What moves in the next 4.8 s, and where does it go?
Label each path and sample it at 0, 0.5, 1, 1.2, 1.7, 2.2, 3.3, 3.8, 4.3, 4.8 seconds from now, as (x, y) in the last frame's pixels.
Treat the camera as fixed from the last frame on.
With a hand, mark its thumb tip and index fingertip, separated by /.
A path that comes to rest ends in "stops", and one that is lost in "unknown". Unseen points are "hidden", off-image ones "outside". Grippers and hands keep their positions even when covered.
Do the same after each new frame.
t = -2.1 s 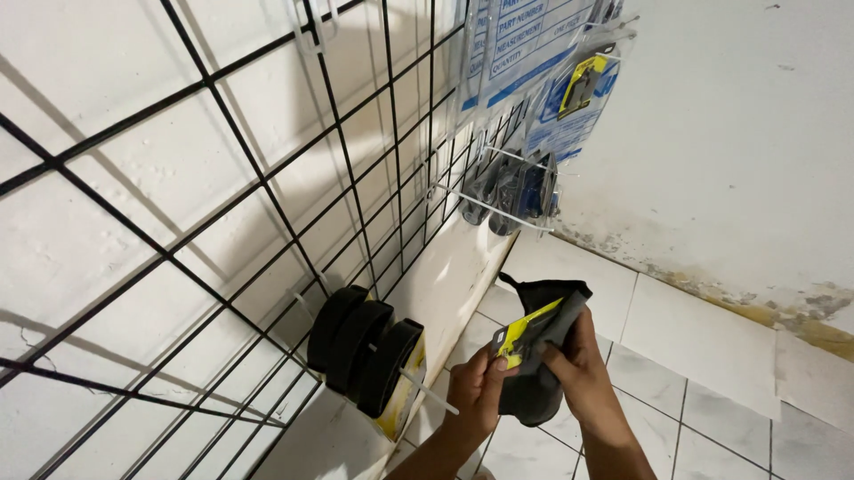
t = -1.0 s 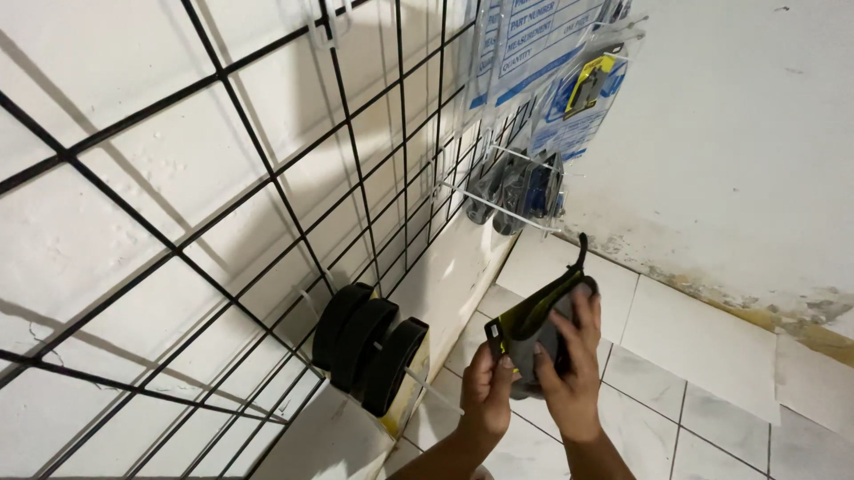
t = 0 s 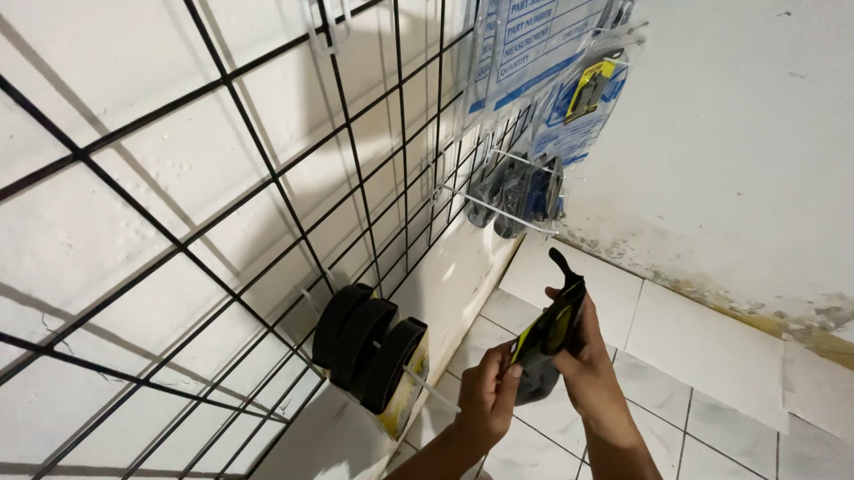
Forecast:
yellow and black brake pad package: (536, 333) (536, 332) (516, 339) (514, 337) (533, 342) (536, 337) (525, 326) (507, 336) (504, 344) (502, 332)
dark gray cleaning cloth: (551, 344) (550, 348) (551, 365) (560, 354) (547, 365) (548, 373) (552, 351) (539, 353) (534, 348) (537, 358)
left hand: (515, 371)/(522, 345) (515, 373)/(518, 347) (500, 362)/(496, 336) (500, 364)/(495, 339) (512, 377)/(510, 355) (512, 369)/(511, 346) (504, 351)/(503, 328) (493, 343)/(499, 331) (493, 343)/(501, 330) (479, 336)/(485, 324)
right hand: (548, 348)/(566, 282) (548, 353)/(568, 284) (579, 334)/(582, 305) (572, 348)/(615, 319) (557, 349)/(561, 309) (566, 339)/(562, 318) (575, 326)/(565, 314) (565, 322)/(556, 318) (548, 318)/(541, 313) (547, 339)/(538, 329)

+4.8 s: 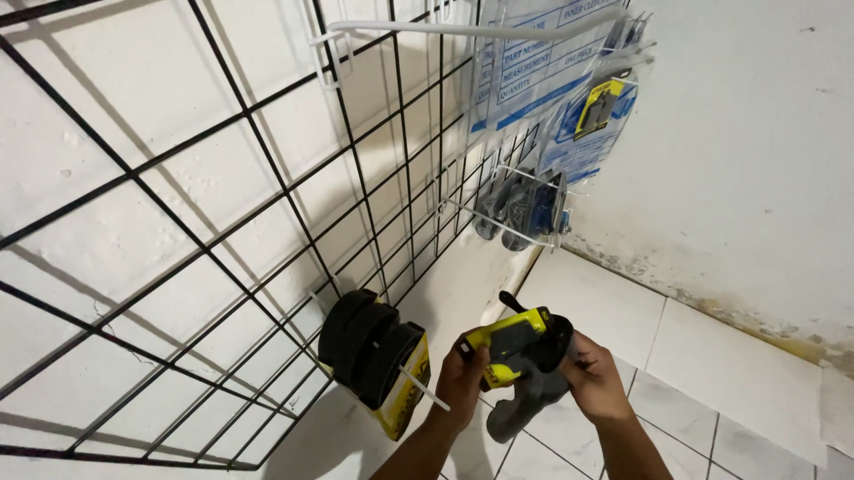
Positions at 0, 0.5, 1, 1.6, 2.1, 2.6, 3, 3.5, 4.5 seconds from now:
yellow and black brake pad package: (507, 347) (508, 347) (511, 338) (520, 324) (515, 347) (517, 347) (518, 347) (518, 351) (518, 365)
dark gray cleaning cloth: (542, 373) (542, 383) (546, 348) (540, 357) (543, 366) (541, 369) (542, 370) (542, 375) (547, 389)
left hand: (484, 349)/(491, 338) (487, 358)/(493, 349) (492, 363)/(501, 352) (501, 362)/(491, 311) (504, 385)/(484, 316) (503, 380)/(488, 313) (499, 380)/(493, 313) (500, 383)/(493, 315) (507, 399)/(510, 333)
right hand: (552, 355)/(543, 345) (560, 355)/(551, 343) (561, 340)/(548, 334) (548, 353)/(545, 334) (556, 367)/(549, 346) (545, 373)/(544, 352) (549, 355)/(542, 344) (553, 363)/(547, 343) (558, 373)/(559, 354)

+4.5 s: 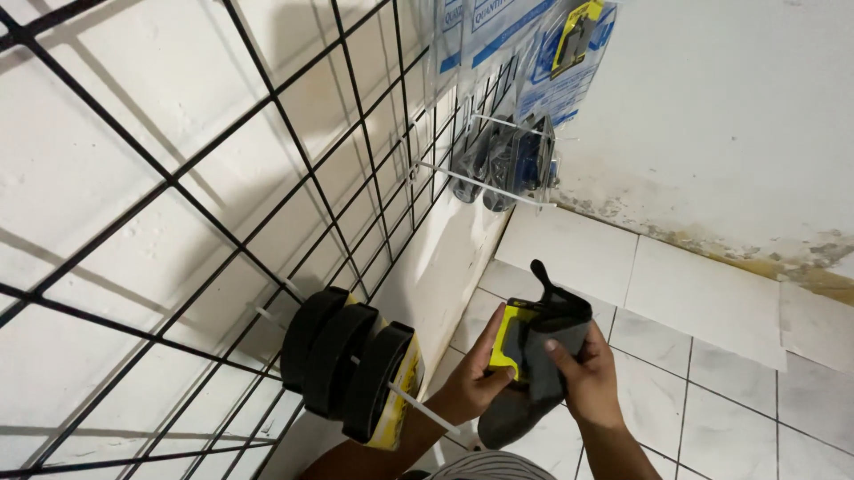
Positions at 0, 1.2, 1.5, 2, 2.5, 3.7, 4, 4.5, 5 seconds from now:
yellow and black brake pad package: (518, 340) (512, 333) (512, 320) (508, 315) (512, 320) (512, 327) (506, 317) (517, 330) (521, 317)
dark gray cleaning cloth: (547, 357) (539, 346) (533, 349) (526, 354) (535, 359) (547, 343) (536, 355) (552, 341) (559, 337)
left hand: (510, 377)/(506, 306) (502, 366)/(494, 300) (498, 358)/(481, 291) (493, 354)/(470, 284) (501, 357)/(477, 291) (500, 360)/(483, 293) (493, 351)/(467, 287) (501, 364)/(489, 298) (496, 343)/(483, 289)
right hand: (557, 340)/(557, 319) (556, 322)/(552, 318) (535, 340)/(543, 316) (536, 343)/(533, 331) (558, 336)/(544, 334) (564, 314)/(556, 318) (545, 342)/(540, 341) (566, 320)/(560, 317) (573, 303)/(568, 306)

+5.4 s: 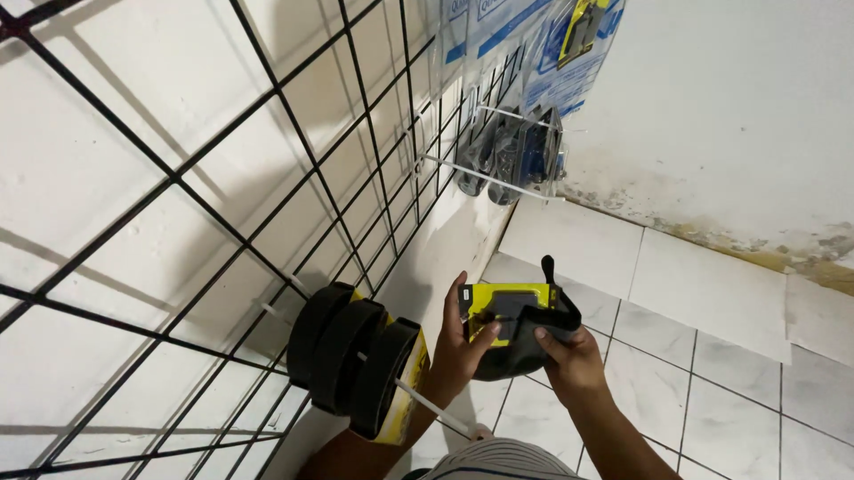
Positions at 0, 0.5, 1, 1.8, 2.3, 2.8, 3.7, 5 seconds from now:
dark gray cleaning cloth: (534, 341) (523, 350) (525, 342) (518, 348) (522, 345) (529, 345) (534, 346) (528, 354)
right hand: (540, 336)/(539, 329) (541, 329)/(537, 324) (538, 328)/(532, 324) (532, 340)/(527, 332) (537, 335)/(531, 329) (551, 325)/(546, 317) (553, 322)/(551, 310) (544, 332)/(544, 319)

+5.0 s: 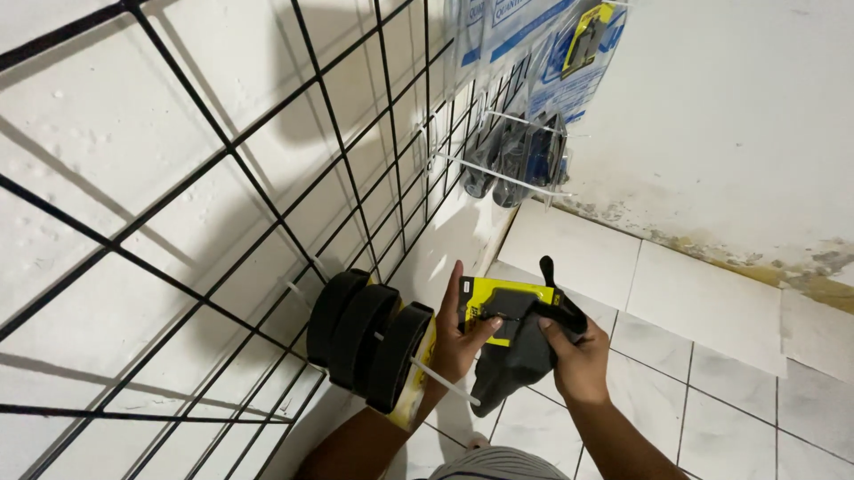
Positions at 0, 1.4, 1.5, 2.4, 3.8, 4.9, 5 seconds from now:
yellow and black brake pad package: (504, 311) (529, 284) (538, 270) (554, 277) (552, 293) (547, 307) (547, 304)
dark gray cleaning cloth: (528, 349) (524, 335) (531, 327) (572, 309) (576, 306) (577, 327) (573, 324)
left hand: (495, 324)/(462, 263) (520, 302)/(508, 263) (524, 286)/(506, 247) (532, 296)/(515, 237) (544, 309)/(542, 258) (541, 316)/(546, 262) (538, 316)/(534, 254)
right hand: (544, 329)/(544, 316) (542, 317)/(548, 304) (554, 308)/(552, 298) (592, 273)/(592, 275) (570, 272)/(587, 275) (569, 287)/(571, 278) (570, 294)/(568, 276)

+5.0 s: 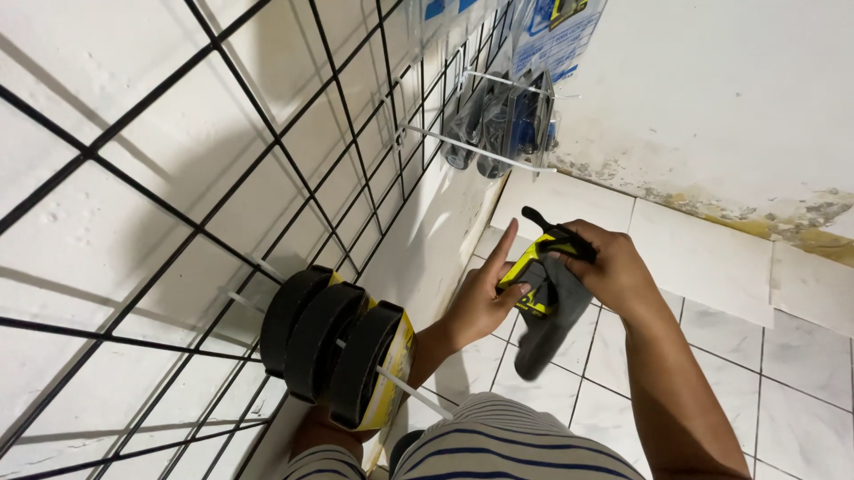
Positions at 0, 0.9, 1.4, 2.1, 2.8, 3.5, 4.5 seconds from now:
yellow and black brake pad package: (532, 275) (529, 280) (532, 277) (529, 278) (530, 273) (529, 244) (523, 258)
dark gray cleaning cloth: (560, 293) (558, 285) (557, 303) (556, 285) (557, 287) (556, 271) (545, 271)
left hand: (523, 288)/(517, 223) (523, 291)/(509, 224) (526, 293)/(512, 222) (526, 291)/(511, 225) (524, 288)/(502, 223) (508, 268)/(474, 209) (521, 283)/(518, 235)
right hand: (556, 262)/(555, 243) (557, 257)/(557, 243) (548, 269)/(553, 240) (549, 246)/(556, 237) (565, 247)/(563, 234) (561, 243)/(569, 235) (535, 251)/(615, 188)

